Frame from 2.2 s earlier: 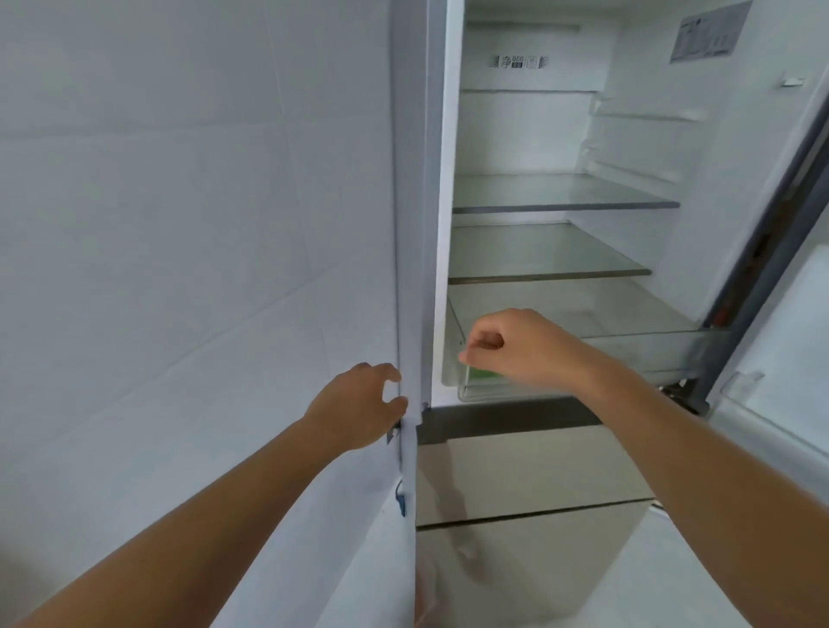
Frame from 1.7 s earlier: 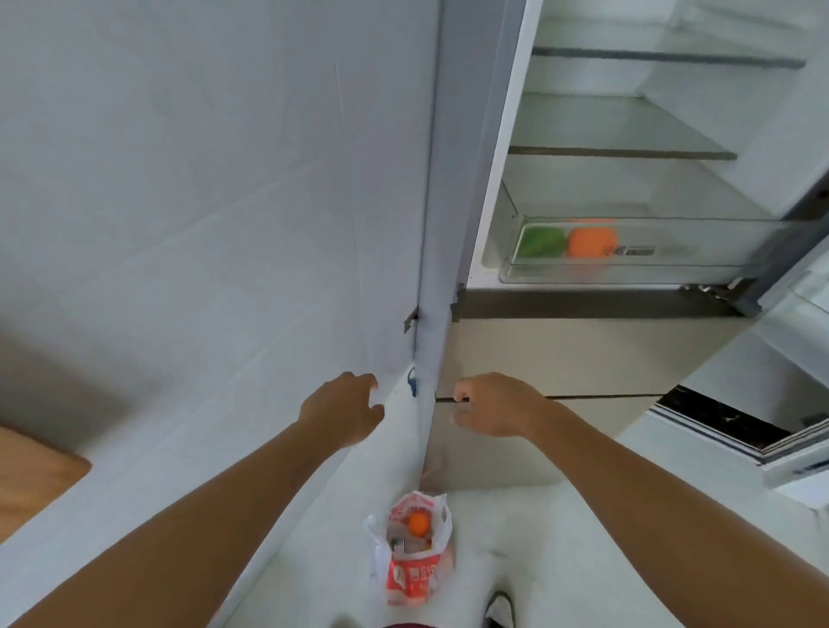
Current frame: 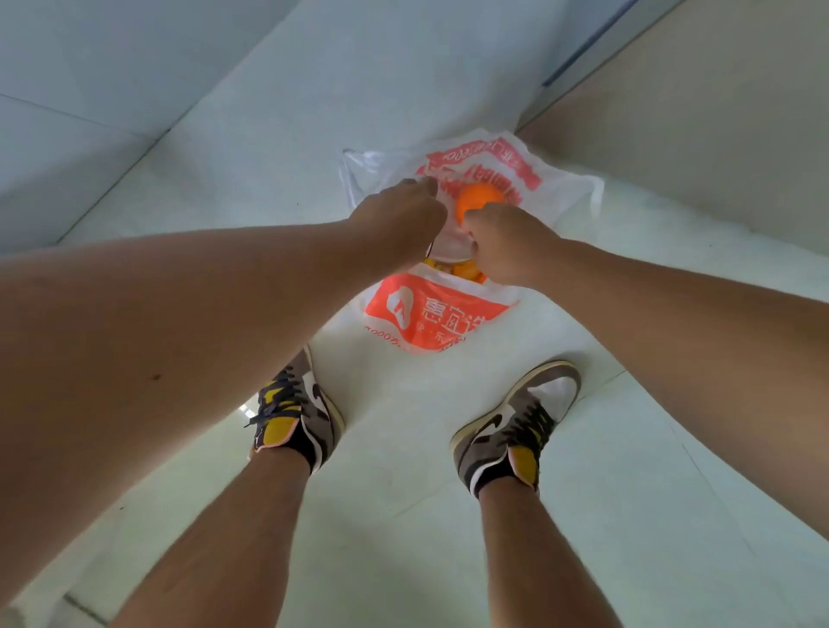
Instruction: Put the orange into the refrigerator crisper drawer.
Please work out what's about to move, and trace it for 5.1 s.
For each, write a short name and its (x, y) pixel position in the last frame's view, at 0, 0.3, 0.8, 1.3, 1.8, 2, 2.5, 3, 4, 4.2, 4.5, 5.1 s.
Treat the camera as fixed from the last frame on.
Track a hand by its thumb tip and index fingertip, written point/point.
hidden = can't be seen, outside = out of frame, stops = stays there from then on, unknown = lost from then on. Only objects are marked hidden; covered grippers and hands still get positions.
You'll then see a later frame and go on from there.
orange: (479, 203) (479, 203) (494, 221) (493, 222) (438, 198) (397, 214) hidden hidden hidden hidden hidden hidden
orange: hidden hidden (491, 280) (495, 285) (483, 241) (534, 249) hidden hidden hidden hidden hidden hidden
left hand: (410, 229)/(426, 214) (419, 247)/(440, 223) (475, 229)/(503, 188) (473, 245)/(508, 183) (429, 243)/(461, 153) (399, 288)/(432, 160) unknown
right hand: (479, 247)/(472, 245) (470, 287)/(480, 272) (483, 286)/(505, 265) (491, 297)/(510, 271) (449, 273)/(490, 199) (486, 302)/(540, 194) unknown

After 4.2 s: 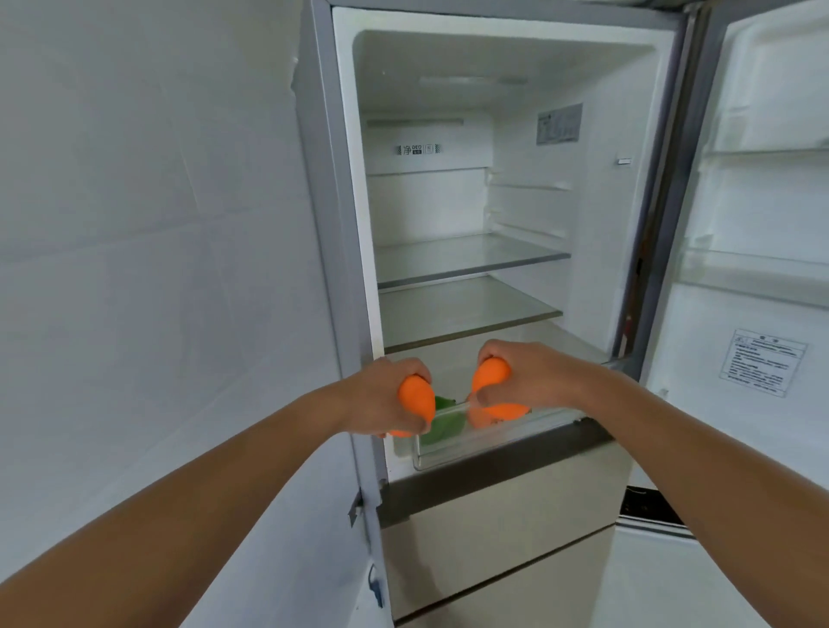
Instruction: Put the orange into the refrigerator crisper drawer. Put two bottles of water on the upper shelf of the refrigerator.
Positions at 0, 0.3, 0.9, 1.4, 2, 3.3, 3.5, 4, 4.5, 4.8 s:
orange: (412, 403) (452, 364) (456, 377) (460, 378) (449, 387) stops
orange: (497, 388) (520, 353) (516, 387) stops
left hand: (428, 426)/(434, 381) (468, 380)/(464, 343) (470, 379)/(464, 356) (471, 385)/(459, 357) (463, 376)/(454, 358) (311, 590)/(308, 553) outside/(304, 610) outside outside outside
right hand: (470, 400)/(475, 371) (503, 359)/(502, 336) (513, 402)/(503, 382) (514, 371)/(507, 357) (508, 365)/(500, 353) (390, 577)/(394, 560) (393, 625)/(398, 614) outside outside outside

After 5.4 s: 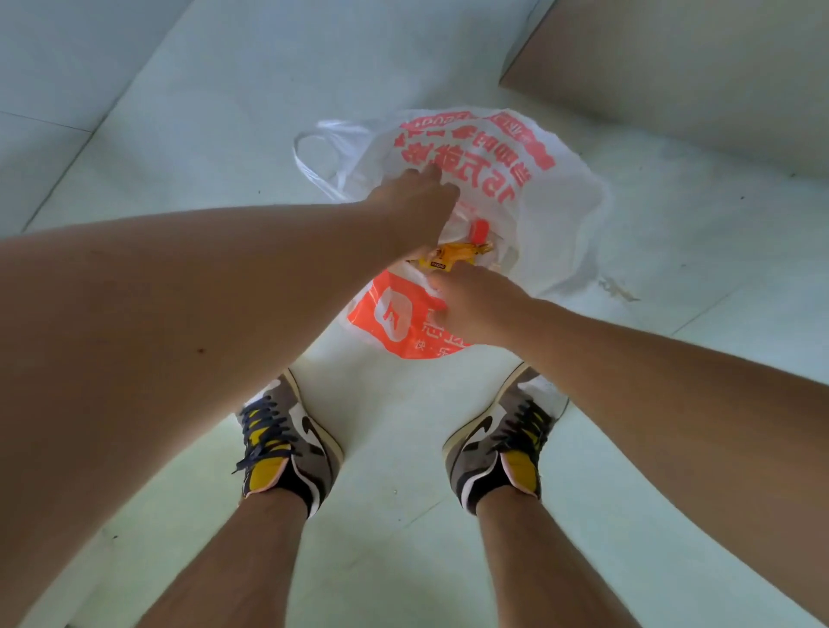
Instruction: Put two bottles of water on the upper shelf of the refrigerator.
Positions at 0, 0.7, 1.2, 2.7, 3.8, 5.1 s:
red-capped water bottle with picture label: (449, 228) (428, 226) (389, 252) hidden hidden hidden
left hand: (419, 226)/(444, 197) (402, 255)/(428, 191) (391, 238)/(381, 233) unknown
right hand: (434, 310)/(421, 279) (464, 298)/(460, 290) (449, 317)/(466, 284) unknown

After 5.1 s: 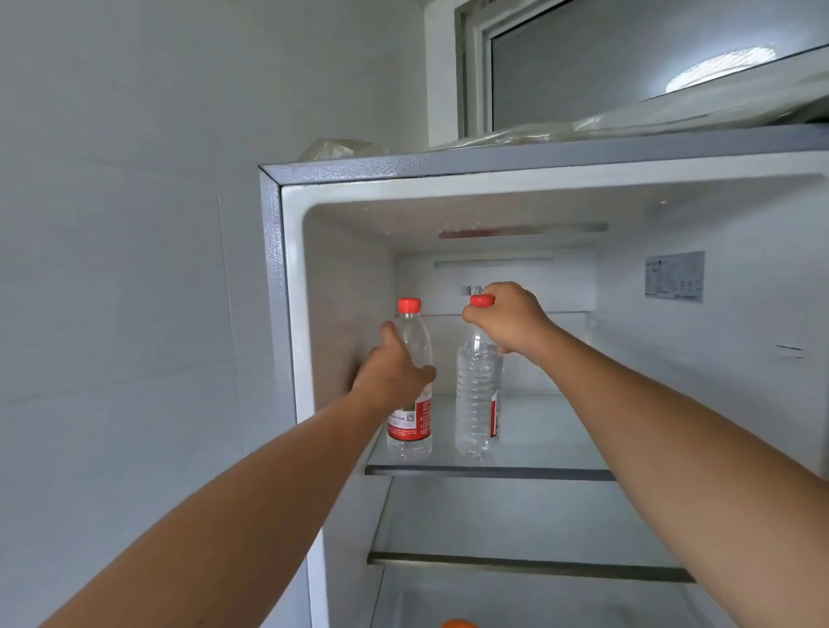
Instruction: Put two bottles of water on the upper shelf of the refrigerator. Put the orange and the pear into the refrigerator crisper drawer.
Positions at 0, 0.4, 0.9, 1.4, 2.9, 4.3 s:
red-capped water bottle with picture label: (409, 382) (409, 379) (409, 379) (404, 364) (339, 381) hidden
red-capped clear ribbed water bottle: (479, 378) (473, 377) (473, 374) (457, 367) stops
left hand: (432, 369)/(396, 336) (434, 418)/(392, 385) (442, 455)/(428, 421) (437, 436)/(421, 396) outside/(394, 622) outside
right hand: (471, 314)/(482, 317) (452, 364)/(483, 334) (465, 427)/(480, 397) (451, 410)/(466, 388) outside outside

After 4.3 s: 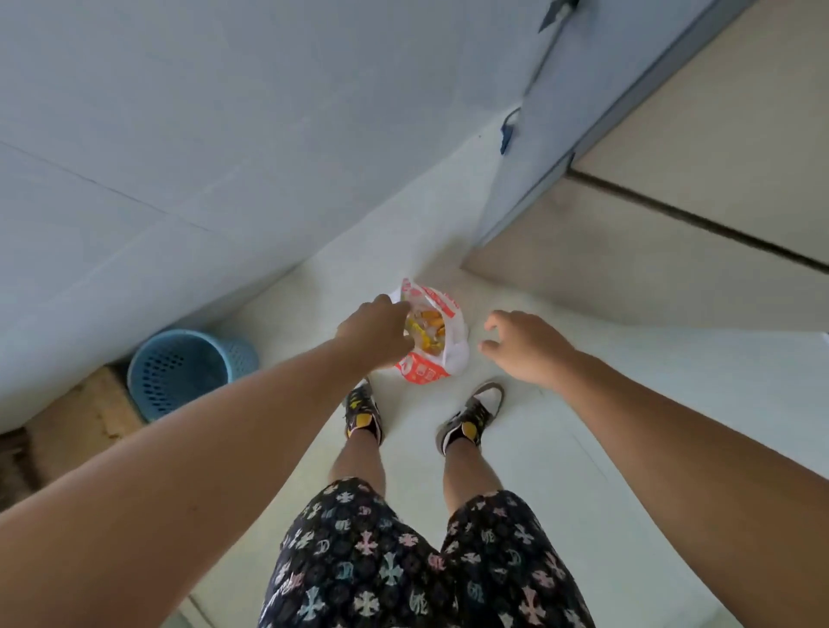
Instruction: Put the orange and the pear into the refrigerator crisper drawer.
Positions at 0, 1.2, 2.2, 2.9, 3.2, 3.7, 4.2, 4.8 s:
yellow-brown pear: hidden hidden (407, 342) (393, 311) (372, 261) outside hidden hidden
orange: hidden (428, 351) (420, 360) (446, 329) (479, 281) (786, 54) hidden hidden
left hand: (408, 333)/(409, 308) (405, 331)/(414, 326) (400, 348)/(411, 321) (391, 327)/(397, 294) (373, 288)/(379, 234) (338, 5)/outside unknown
right hand: (485, 341)/(489, 329) (436, 346)/(436, 348) (414, 370)/(426, 351) (428, 346)/(448, 310) (457, 305)/(485, 255) (652, 163)/outside unknown

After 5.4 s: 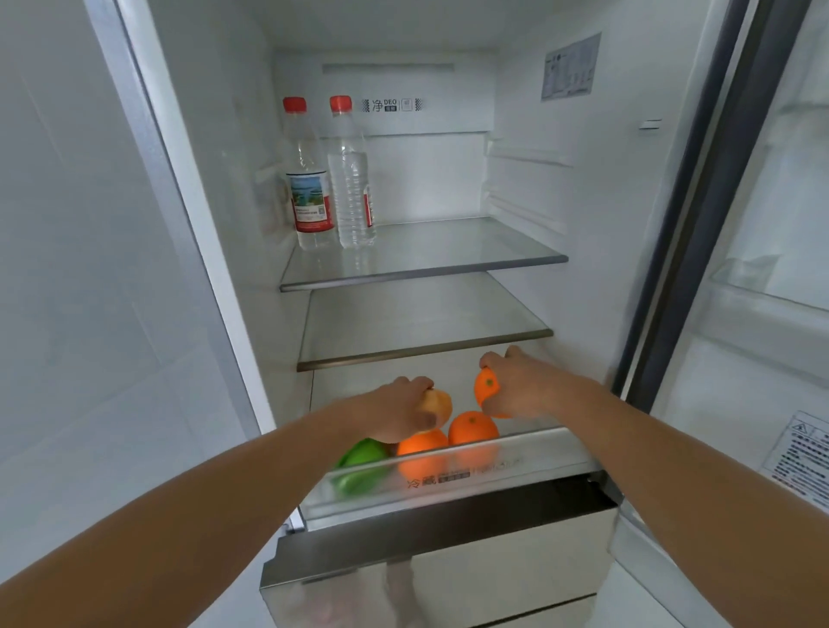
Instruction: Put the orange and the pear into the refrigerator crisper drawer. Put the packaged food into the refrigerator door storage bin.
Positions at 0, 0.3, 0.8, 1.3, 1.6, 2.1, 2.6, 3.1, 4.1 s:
orange: (491, 387) (504, 389) (502, 394) (500, 412) (513, 406) (513, 406) (513, 406) hidden hidden
left hand: (438, 414)/(432, 378) (439, 402)/(441, 374) (434, 405)/(446, 384) (399, 404)/(403, 382) (399, 404)/(394, 375) (314, 476)/(322, 429) outside/(148, 600) outside outside
right hand: (485, 406)/(479, 361) (496, 409)/(493, 363) (499, 410)/(495, 368) (494, 421)/(481, 385) (472, 395)/(471, 367) (352, 467)/(378, 445) outside outside outside

